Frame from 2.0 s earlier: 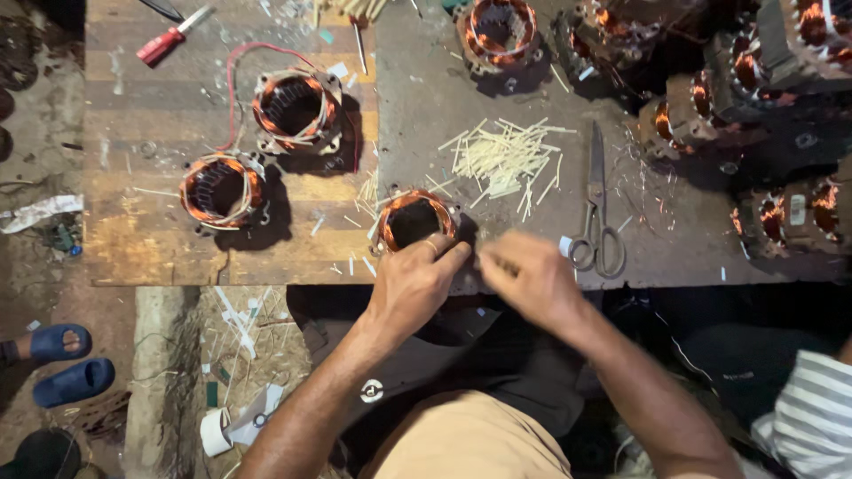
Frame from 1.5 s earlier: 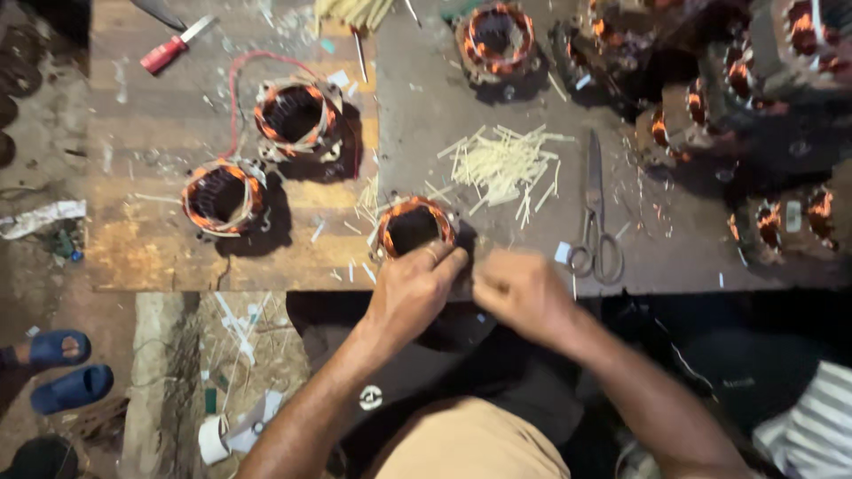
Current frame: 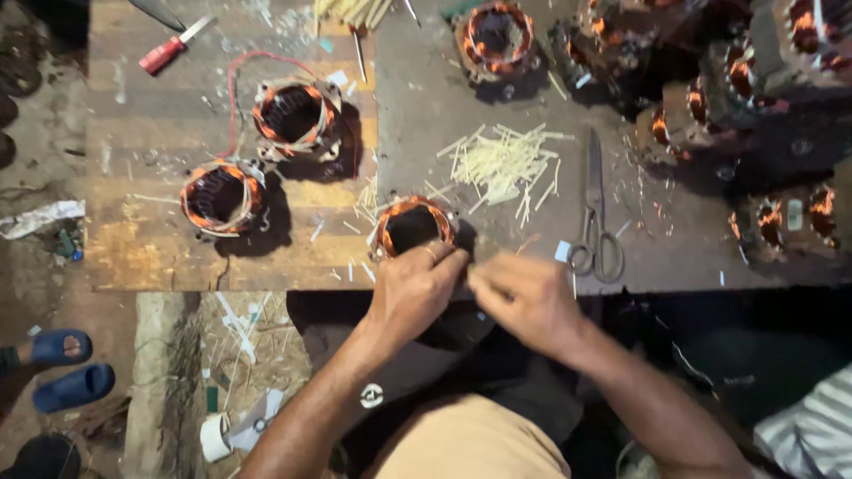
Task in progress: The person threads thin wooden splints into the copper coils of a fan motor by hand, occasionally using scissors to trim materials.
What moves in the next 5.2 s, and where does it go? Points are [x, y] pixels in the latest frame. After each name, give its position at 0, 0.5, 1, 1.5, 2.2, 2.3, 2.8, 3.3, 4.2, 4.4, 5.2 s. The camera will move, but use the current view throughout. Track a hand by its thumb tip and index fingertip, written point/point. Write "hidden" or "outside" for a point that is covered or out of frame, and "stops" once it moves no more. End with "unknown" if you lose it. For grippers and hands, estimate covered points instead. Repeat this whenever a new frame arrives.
left hand: [455, 270]/[462, 253] [457, 272]/[464, 260] [462, 276]/[468, 265] [456, 271]/[464, 262] [461, 275]/[466, 263] [460, 274]/[467, 261] [463, 274]/[468, 263] [465, 275]/[465, 259] [539, 470]/[560, 463] [472, 322]/[476, 296] [513, 321]/[515, 306]
right hand: [479, 284]/[480, 274] [487, 258]/[494, 260] [488, 266]/[488, 259] [567, 238]/[568, 231] [492, 273]/[494, 265] [485, 285]/[487, 278] [492, 275]/[501, 275] [546, 238]/[552, 232] [528, 219]/[538, 209] [522, 214]/[534, 211] [558, 323]/[601, 311]

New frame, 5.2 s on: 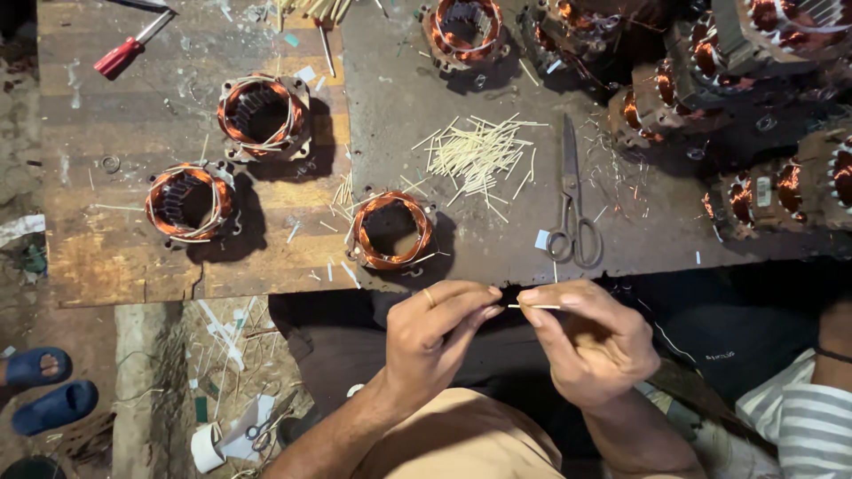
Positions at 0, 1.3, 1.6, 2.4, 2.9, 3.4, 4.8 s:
thin cream splint: [535, 306] [437, 281] [426, 268] stops
left hand: [491, 308]/[492, 293] [491, 358]/[493, 348] [433, 289]/[440, 274] [432, 289]/[437, 281] [392, 302]/[387, 286] [261, 267]/[252, 245] [351, 309]/[323, 274]
right hand: [535, 308]/[575, 293] [456, 283]/[449, 271] [472, 311]/[464, 309] [439, 314]/[439, 304] [449, 216]/[442, 192] [471, 256]/[458, 237] [441, 286]/[443, 260]

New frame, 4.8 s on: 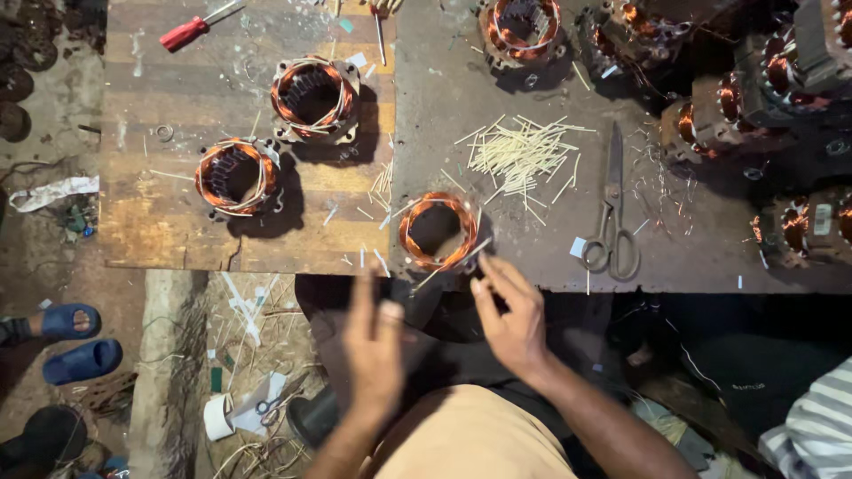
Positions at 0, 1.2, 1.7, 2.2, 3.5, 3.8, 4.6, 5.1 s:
thin cream splint: hidden [539, 211] [540, 205] [555, 287] [544, 298] [534, 297] [518, 297] [481, 281]
left hand: [389, 295]/[365, 258] [500, 424]/[511, 409] [470, 280]/[470, 267] [491, 292]/[492, 282] [494, 302]/[494, 292] [496, 304]/[494, 291] [490, 302]/[490, 287] [489, 294]/[492, 268]
right hand: [477, 283]/[482, 258] [544, 216]/[546, 207] [549, 225]/[554, 218] [560, 284]/[567, 265] [546, 299]/[572, 280] [539, 299]/[559, 281] [525, 300]/[540, 285] [489, 290]/[508, 244]

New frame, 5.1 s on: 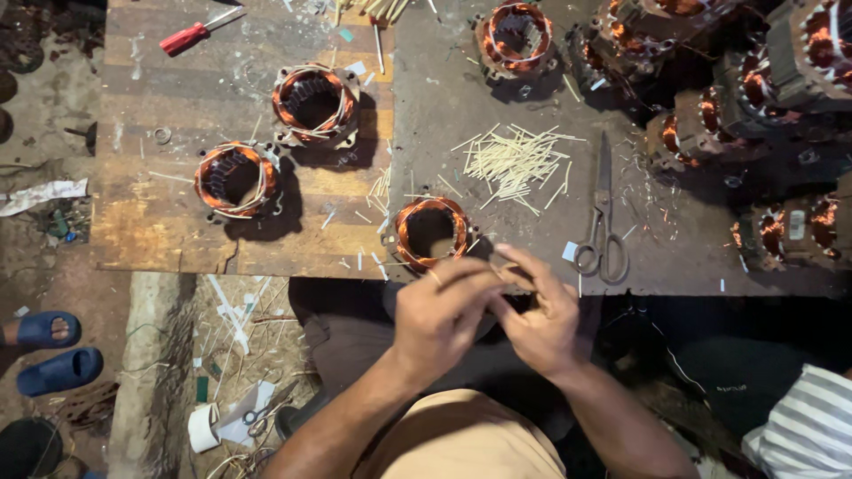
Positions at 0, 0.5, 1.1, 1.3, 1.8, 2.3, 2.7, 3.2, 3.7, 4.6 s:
thin cream splint: [480, 279] [452, 269] [459, 262] [462, 259] hidden hidden hidden hidden hidden hidden
left hand: [489, 292]/[492, 267] [416, 324]/[407, 294] [442, 282]/[438, 265] [453, 276]/[449, 264] [483, 263]/[485, 247] [486, 262]/[488, 252] [484, 267]/[489, 251] [475, 270]/[488, 255] stops
right hand: [487, 290]/[506, 244] [506, 220]/[504, 196] [464, 231]/[465, 215] [513, 232]/[513, 223] [528, 297]/[525, 291] [508, 272]/[512, 253] [514, 278]/[518, 267] [505, 264]/[508, 258] [506, 261]/[510, 255] [502, 281]/[506, 275]

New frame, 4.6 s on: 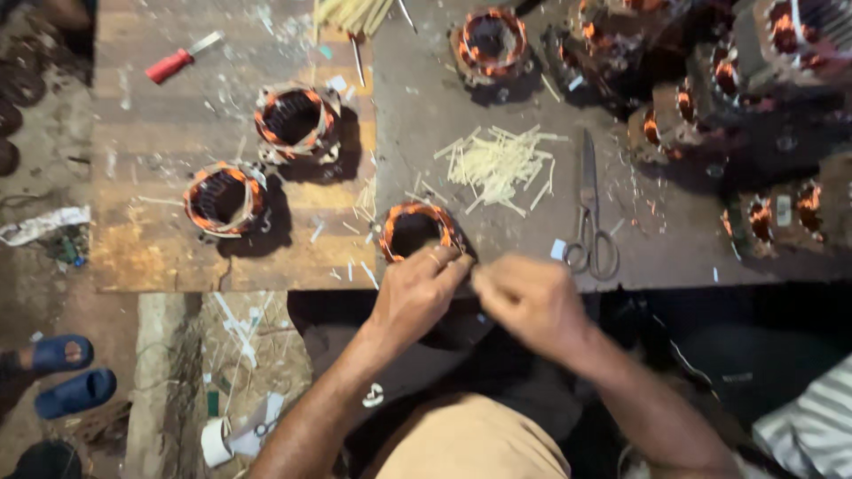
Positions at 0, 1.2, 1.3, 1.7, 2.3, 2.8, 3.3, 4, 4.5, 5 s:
thin cream splint: hidden hidden hidden hidden hidden hidden hidden hidden [531, 196] [516, 243]
left hand: [453, 276]/[466, 259] [465, 273]/[471, 263] [466, 278]/[472, 269] [461, 275]/[469, 262] [469, 273]/[471, 259] [463, 274]/[472, 261] [464, 270]/[474, 257] [471, 271]/[475, 262] [443, 259]/[436, 244] [438, 319]/[433, 311]
right hand: [484, 287]/[488, 281] [480, 301]/[484, 293] [496, 268]/[498, 258] [484, 290]/[492, 288] [525, 274]/[528, 268] [490, 278]/[495, 274] [493, 278]/[499, 276] [565, 203]/[564, 192] [540, 214]/[529, 193] [519, 252]/[522, 227]

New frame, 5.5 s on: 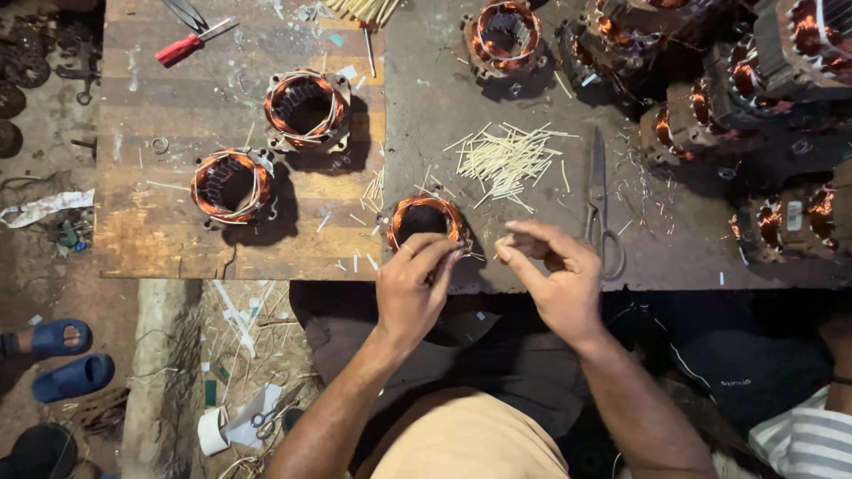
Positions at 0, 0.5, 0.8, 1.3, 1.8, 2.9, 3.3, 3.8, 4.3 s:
thin cream splint: [503, 245] [482, 231] [474, 245] [471, 248] [490, 247] [452, 258] hidden hidden hidden
left hand: [458, 253]/[456, 242] [441, 258]/[439, 249] [435, 265]/[433, 255] [425, 266]/[432, 243] [444, 264]/[444, 253] [438, 267]/[432, 251] [377, 287]/[374, 277] [441, 264]/[437, 253] [388, 289]/[369, 258]
right hand: [506, 253]/[512, 224] [483, 240]/[482, 217] [471, 258]/[472, 234] [470, 260]/[471, 235] [494, 252]/[500, 230] [462, 261]/[471, 246] [474, 258]/[476, 228] [454, 262]/[454, 252] [465, 287]/[463, 263]

